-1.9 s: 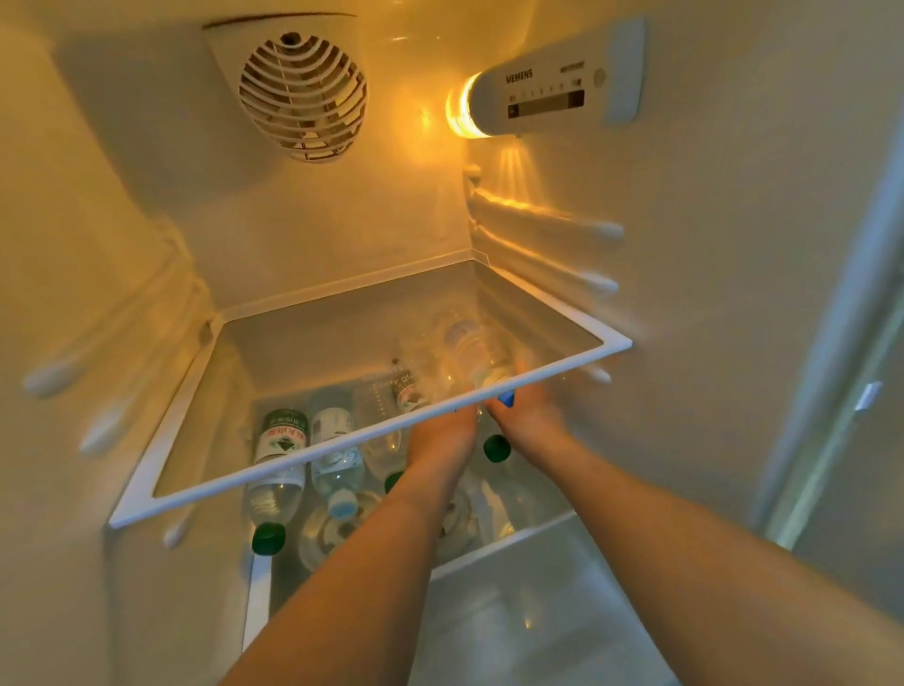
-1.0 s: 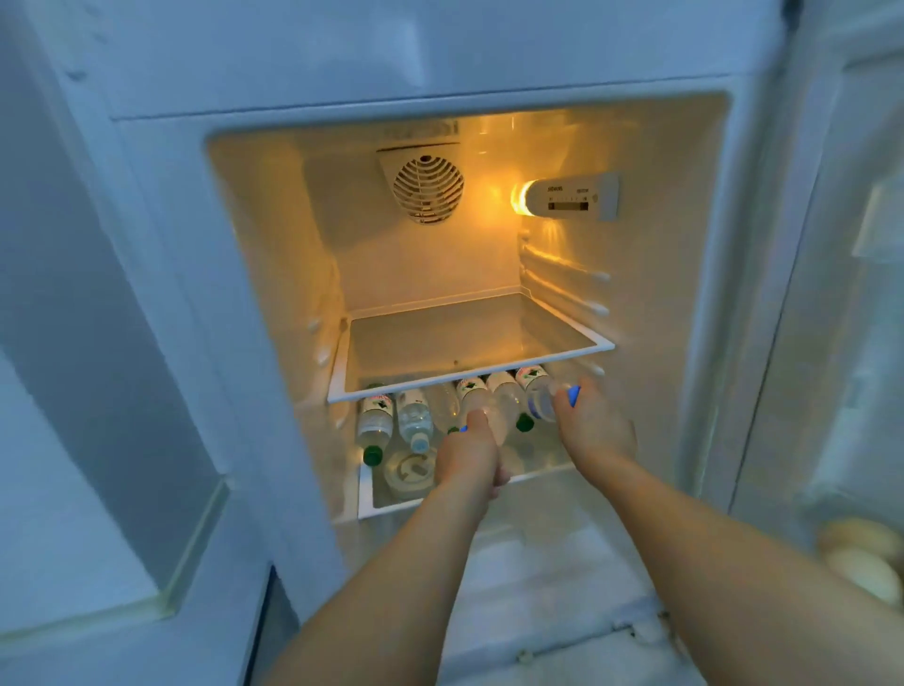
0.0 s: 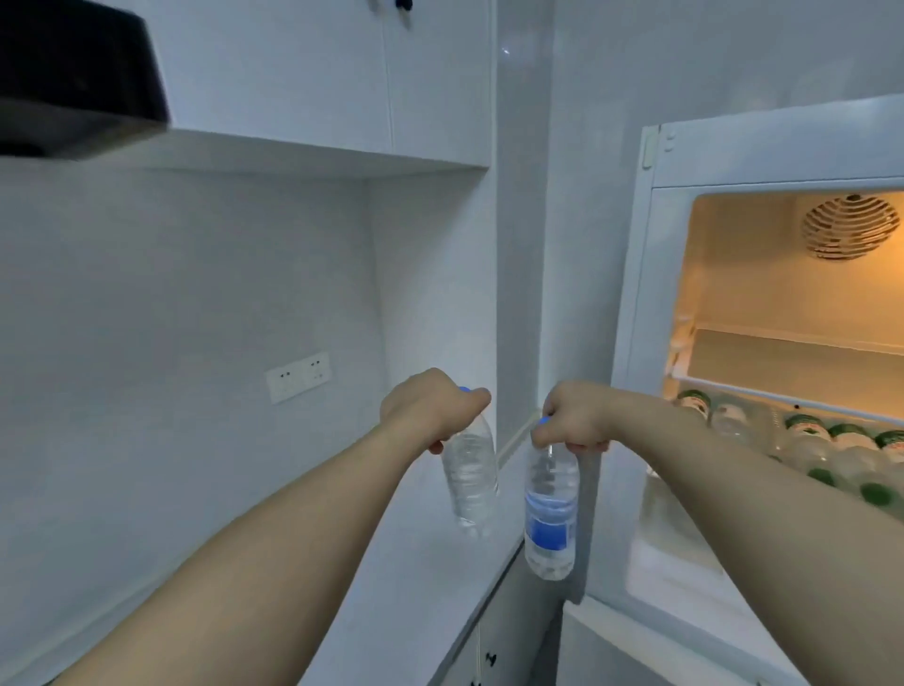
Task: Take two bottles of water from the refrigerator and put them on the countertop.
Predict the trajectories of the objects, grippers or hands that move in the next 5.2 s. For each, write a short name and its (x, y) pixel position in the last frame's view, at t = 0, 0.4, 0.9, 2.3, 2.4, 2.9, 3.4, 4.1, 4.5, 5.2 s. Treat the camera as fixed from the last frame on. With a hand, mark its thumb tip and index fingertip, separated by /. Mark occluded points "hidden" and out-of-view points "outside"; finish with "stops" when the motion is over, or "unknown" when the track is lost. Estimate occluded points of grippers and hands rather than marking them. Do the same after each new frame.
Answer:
unlabeled clear bottle with blue cap: (470, 467) (291, 545) outside hidden hidden hidden hidden hidden hidden hidden
blue-label bottle with blue cap: (551, 506) (410, 542) (134, 678) hidden hidden hidden hidden hidden hidden hidden
left hand: (474, 395)/(450, 415) (295, 447)/(261, 475) outside unknown
right hand: (537, 441)/(557, 445) (393, 476)/(409, 474) (126, 576)/(155, 569) unknown

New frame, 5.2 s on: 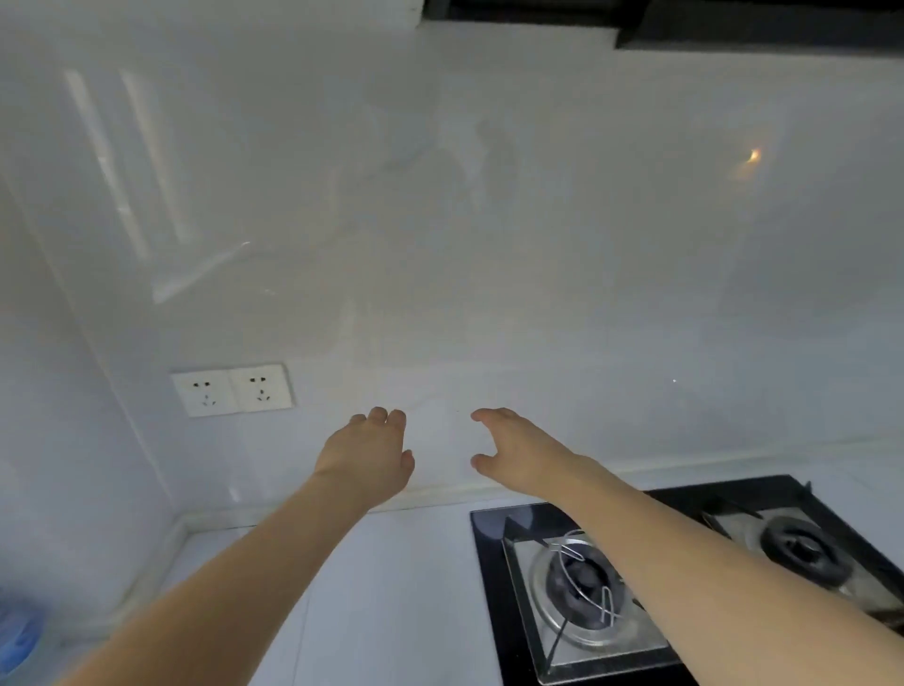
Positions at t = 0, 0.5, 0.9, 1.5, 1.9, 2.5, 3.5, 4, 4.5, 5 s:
left hand: (410, 439)/(395, 415) (855, 473)/(823, 443) outside outside outside outside outside outside unknown
right hand: (473, 452)/(474, 406) outside outside outside outside unknown

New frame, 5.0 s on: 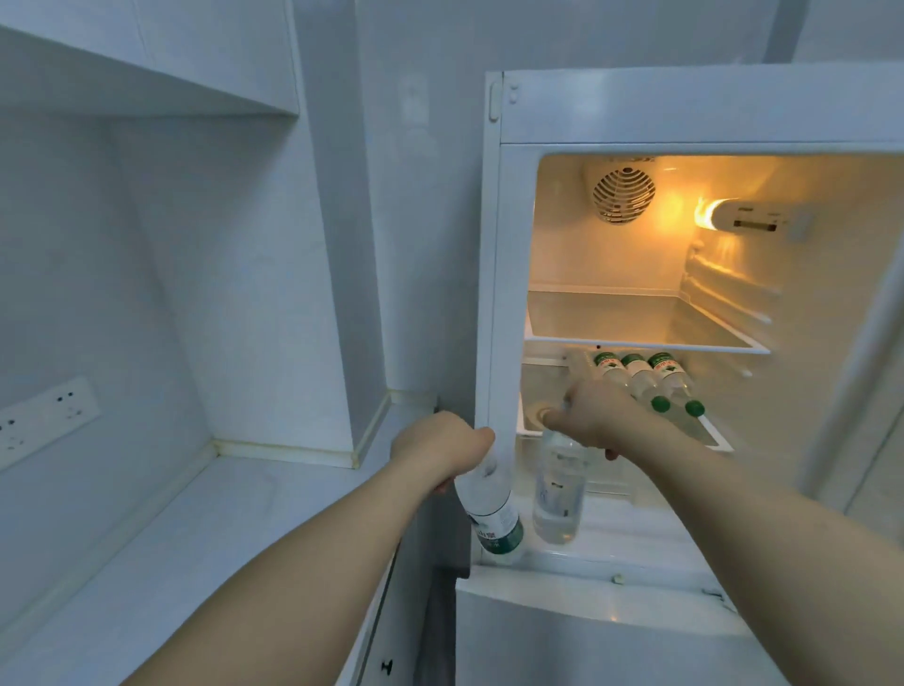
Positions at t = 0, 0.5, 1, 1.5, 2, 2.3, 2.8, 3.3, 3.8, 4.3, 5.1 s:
green-label bottle with green cap: (489, 502) (293, 618) outside hidden hidden hidden hidden hidden hidden hidden hidden
pale blue bottle with light blue cap: (561, 484) (401, 562) outside outside hidden hidden hidden hidden hidden hidden hidden
left hand: (477, 434)/(460, 463) (299, 529)/(268, 570) outside unknown
right hand: (546, 415)/(575, 422) (385, 504)/(402, 503) (193, 645)/(224, 629) outside unknown

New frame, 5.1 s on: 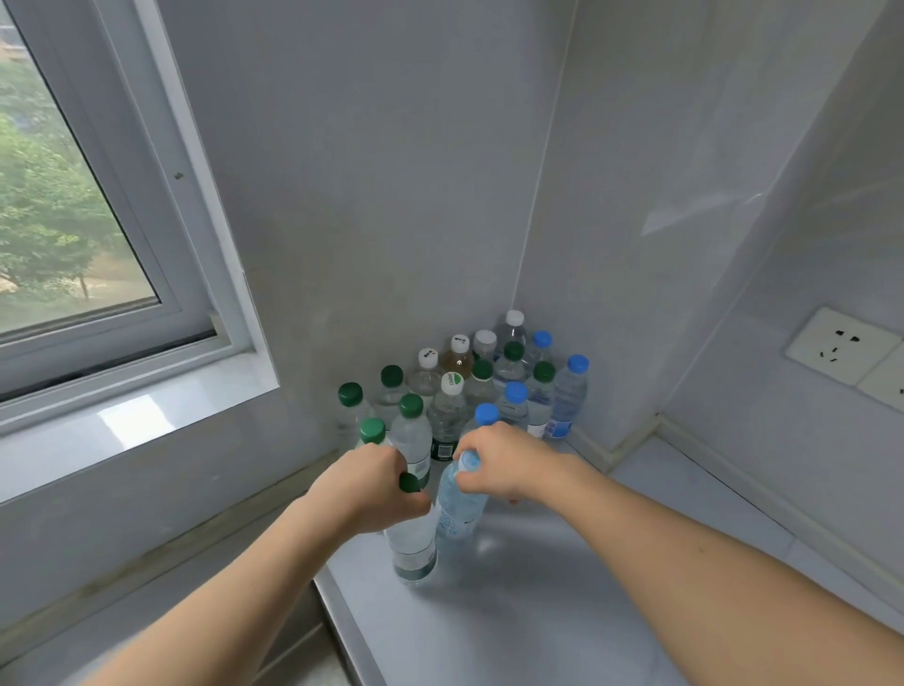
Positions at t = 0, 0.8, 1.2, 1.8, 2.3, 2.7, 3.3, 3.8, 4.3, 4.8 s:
green-label bottle with green cap: (411, 530) (402, 501) (405, 502) (418, 523) (418, 523) (418, 523) hidden hidden hidden hidden
pale blue bottle with light blue cap: (460, 504) (438, 469) (441, 465) (457, 495) (457, 495) (457, 495) hidden hidden hidden hidden
left hand: (419, 490)/(388, 488) (416, 467)/(387, 472) (418, 460)/(393, 465) (481, 435)/(460, 404) (672, 469)/(664, 425) outside unknown
right hand: (464, 476)/(460, 465) (438, 445)/(438, 434) (432, 445)/(439, 429) (542, 466)/(559, 419) (768, 535)/(805, 481) outside unknown

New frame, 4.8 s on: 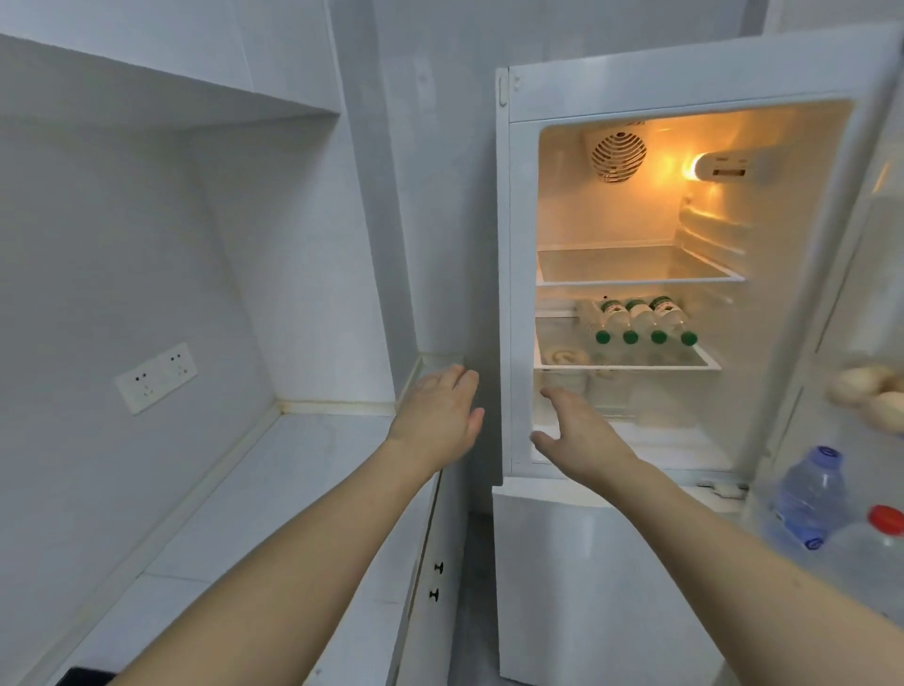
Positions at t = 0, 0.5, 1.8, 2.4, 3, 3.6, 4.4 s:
unlabeled clear bottle with green cap: (593, 321) (593, 321) (593, 321) (592, 320) (591, 322) (585, 323) (450, 354)
green-label bottle with green cap: (619, 321) (619, 321) (619, 321) (623, 315) (629, 318) (657, 321) (523, 362)
left hand: (480, 401)/(473, 374) (557, 372)/(553, 350) (614, 328)/(591, 336) (600, 328)/(582, 332) (598, 334)/(586, 335) (585, 295)/(574, 307) (452, 293)/(433, 313)
right hand: (530, 429)/(540, 385) (590, 390)/(601, 357) (623, 333)/(640, 331) (623, 328)/(641, 312) (631, 325)/(644, 311) (668, 295)/(677, 302) (517, 302)/(530, 304)

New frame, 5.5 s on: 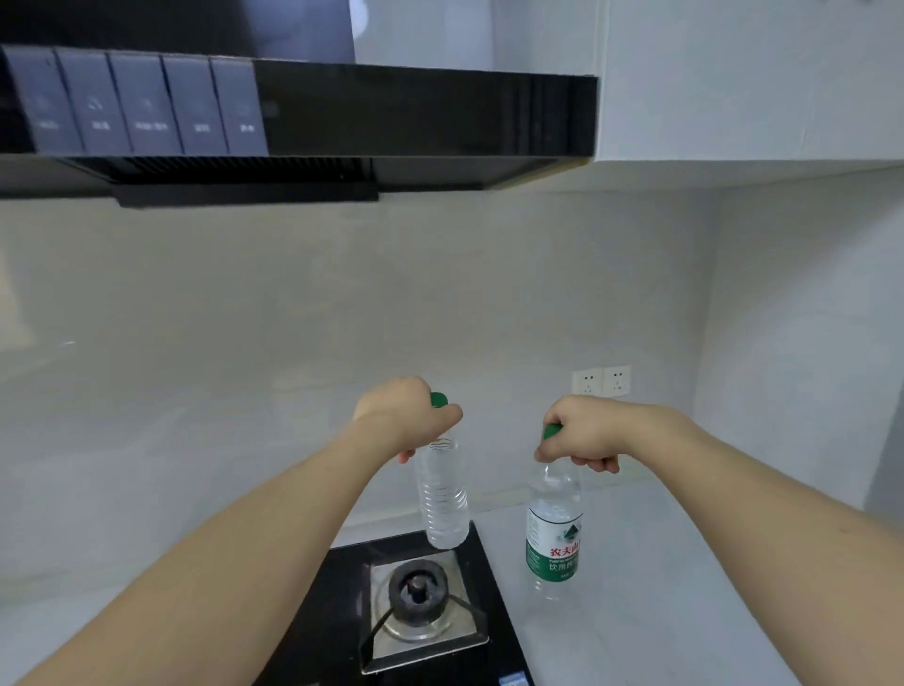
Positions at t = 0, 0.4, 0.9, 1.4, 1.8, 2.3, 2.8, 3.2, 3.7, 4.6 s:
unlabeled clear bottle with green cap: (442, 481) (215, 498) outside outside outside outside outside outside outside outside
green-label bottle with green cap: (554, 519) (341, 525) (61, 577) outside outside outside outside outside outside outside
left hand: (445, 414)/(422, 428) (228, 423)/(205, 443) outside outside outside outside outside outside outside outside
right hand: (538, 456)/(556, 455) (324, 460)/(347, 456) (43, 505)/(81, 496) outside outside outside outside outside outside outside

